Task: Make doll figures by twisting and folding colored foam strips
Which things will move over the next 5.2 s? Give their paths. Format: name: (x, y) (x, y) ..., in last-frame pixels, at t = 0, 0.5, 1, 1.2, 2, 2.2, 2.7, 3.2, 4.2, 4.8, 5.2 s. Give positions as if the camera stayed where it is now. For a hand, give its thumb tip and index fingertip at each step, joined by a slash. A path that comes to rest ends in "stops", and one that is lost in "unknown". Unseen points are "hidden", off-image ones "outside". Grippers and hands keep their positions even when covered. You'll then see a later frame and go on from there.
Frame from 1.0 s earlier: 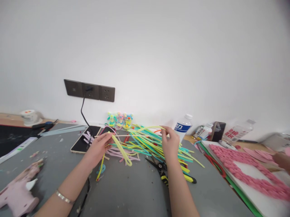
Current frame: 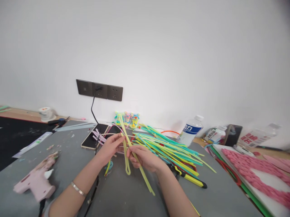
folded yellow fuzzy strip: (126, 158) (114, 156) (114, 152) (114, 152) (115, 153) (115, 154) (115, 155) (114, 151) (116, 159) (116, 162) (115, 163)
yellow fuzzy strip: (135, 157) (134, 158) (133, 158) (133, 158) (134, 158) (135, 160) (135, 161) (140, 162) (145, 134) stops
yellow fuzzy strip: (137, 158) (136, 159) (136, 158) (136, 158) (137, 156) (137, 159) (137, 163) (141, 164) (146, 136) (147, 134) (148, 134)
left hand: (127, 136)/(126, 139) (128, 137)/(123, 142) (126, 135)/(124, 140) (127, 135)/(122, 142) (128, 137)/(124, 142) (129, 138)/(126, 142) (129, 138)/(128, 142) (123, 132)/(119, 137) (134, 146)/(128, 151) (136, 150)/(135, 155) (137, 152)/(135, 158)
right hand: (128, 146)/(128, 157) (126, 149)/(121, 158) (127, 147)/(120, 155) (127, 146)/(119, 153) (129, 143)/(122, 152) (128, 144)/(125, 156) (127, 147)/(129, 160) (131, 147)/(134, 159) (147, 131)/(143, 136) (148, 131)/(148, 139) (149, 131)/(148, 137)

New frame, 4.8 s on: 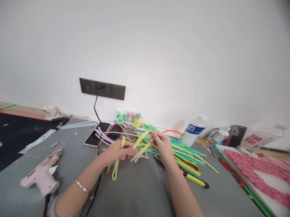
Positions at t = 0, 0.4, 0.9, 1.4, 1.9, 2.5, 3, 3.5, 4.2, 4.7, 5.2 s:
folded yellow fuzzy strip: (118, 160) (118, 161) (119, 167) (120, 168) (121, 169) (121, 169) (121, 169) (121, 170) (122, 172) (122, 172) (121, 168)
yellow fuzzy strip: (148, 132) (149, 132) (145, 138) (145, 143) (144, 146) (144, 148) (144, 149) (143, 150) (143, 154) (142, 154) (139, 145)
yellow fuzzy strip: (149, 133) (150, 133) (147, 140) (147, 143) (146, 146) (146, 148) (145, 149) (145, 151) (144, 155) (144, 155) (144, 153)
left hand: (138, 149)/(137, 154) (139, 150)/(137, 157) (143, 165)/(139, 170) (143, 165)/(140, 171) (144, 169)/(140, 175) (144, 173)/(141, 177) (144, 174)/(143, 178) (145, 176)/(142, 179) (147, 181)/(145, 184) (145, 180)/(143, 183) (143, 175)/(139, 178)
right hand: (150, 130)/(150, 138) (151, 130)/(150, 136) (149, 130)/(153, 138) (151, 131)/(156, 137) (151, 132)/(155, 138) (150, 133)/(155, 140) (151, 134)/(154, 141) (150, 134)/(153, 143) (149, 135)/(153, 144) (149, 134)/(153, 142) (148, 135)/(146, 139)

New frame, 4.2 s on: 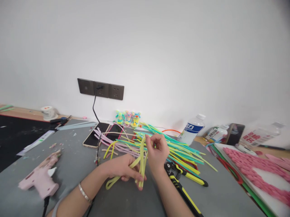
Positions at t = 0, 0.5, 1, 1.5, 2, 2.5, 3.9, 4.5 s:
folded yellow fuzzy strip: (121, 172) (122, 172) (120, 168) (120, 171) (120, 171) (120, 172) (121, 164) (121, 164)
yellow fuzzy strip: (142, 154) (142, 154) (138, 145) (140, 147) (138, 149) (139, 150) (136, 145) (136, 146)
left hand: (146, 181)/(144, 184) (144, 180)/(142, 183) (142, 175)/(138, 178) (141, 182)/(136, 184) (141, 184)/(136, 188) (142, 185)/(137, 189) (142, 165)/(140, 166) (142, 167)/(139, 168)
right hand: (148, 135)/(152, 144) (148, 134)/(152, 142) (147, 135)/(145, 139) (152, 142)/(147, 142) (147, 141)/(144, 140) (148, 138)/(145, 139) (143, 132)/(141, 137) (142, 133)/(141, 138)

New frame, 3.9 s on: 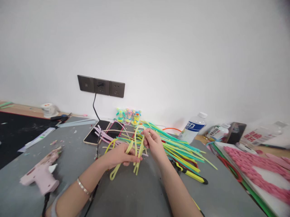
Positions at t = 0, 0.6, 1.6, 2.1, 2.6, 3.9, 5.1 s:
folded yellow fuzzy strip: (121, 161) (121, 161) (121, 161) (121, 169) (121, 167) (121, 165) (119, 148)
yellow fuzzy strip: (136, 142) (136, 143) (137, 144) (138, 147) (141, 155) (141, 151) (146, 125)
yellow fuzzy strip: (141, 148) (141, 149) (142, 150) (144, 154) (142, 157) (142, 153) (141, 150)
left hand: (142, 162)/(140, 163) (143, 164)/(139, 165) (143, 165)/(135, 165) (140, 180)/(144, 172) (140, 178)/(137, 179) (140, 176)/(135, 175) (121, 124)/(129, 133)
right hand: (144, 130)/(142, 135) (143, 130)/(141, 136) (146, 130)/(144, 135) (144, 163)/(133, 156) (147, 144)/(144, 147) (158, 132)/(147, 131) (157, 126)/(155, 127)

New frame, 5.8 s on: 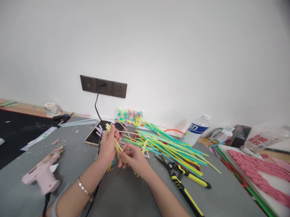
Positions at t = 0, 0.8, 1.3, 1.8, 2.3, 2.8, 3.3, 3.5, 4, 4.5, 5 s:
folded yellow fuzzy strip: (115, 142) (115, 141) (119, 140) (120, 138) (123, 137) (128, 140) (128, 143) (127, 144) (128, 145) (125, 147) (124, 138)
yellow fuzzy strip: (117, 143) (117, 141) (120, 139) (122, 138) (130, 133) (128, 139) (128, 142) (127, 142) (128, 144) (126, 146) (126, 139)
left hand: (116, 123)/(115, 136) (110, 123)/(116, 133) (118, 127)/(122, 136) (121, 128)/(126, 134) (127, 131)/(124, 132) (130, 138)/(130, 135) (128, 133)/(128, 129) (127, 133)/(128, 127) (124, 129)/(127, 128) (111, 126)/(110, 132) (112, 121)/(111, 134)
right hand: (117, 151)/(122, 154) (118, 149)/(120, 152) (121, 145)/(121, 155) (122, 145)/(123, 157) (132, 138)/(131, 147) (129, 142)/(130, 152) (128, 144)/(131, 153) (127, 144)/(131, 154) (127, 143)/(131, 155) (131, 139)/(129, 149) (133, 137)/(133, 142)

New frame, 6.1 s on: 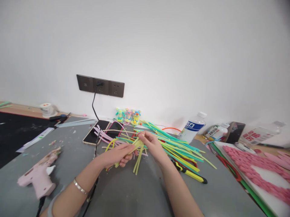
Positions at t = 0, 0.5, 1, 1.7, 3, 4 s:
folded yellow fuzzy strip: (129, 153) (128, 145) (130, 151) (134, 148) (130, 134) (130, 152)
yellow fuzzy strip: (132, 149) (132, 147) (132, 150) (135, 146) (131, 133) (132, 150)
yellow fuzzy strip: (139, 158) (139, 158) (139, 158) (139, 158) (143, 155) (134, 150)
left hand: (138, 144)/(136, 156) (135, 139)/(132, 149) (137, 141)/(138, 152) (140, 144)/(134, 157) (134, 136)/(128, 146) (136, 139)/(134, 154)
right hand: (139, 134)/(139, 139) (144, 132)/(144, 137) (140, 133)/(141, 138) (141, 133)/(143, 136) (142, 135)/(149, 143) (140, 133)/(142, 138)

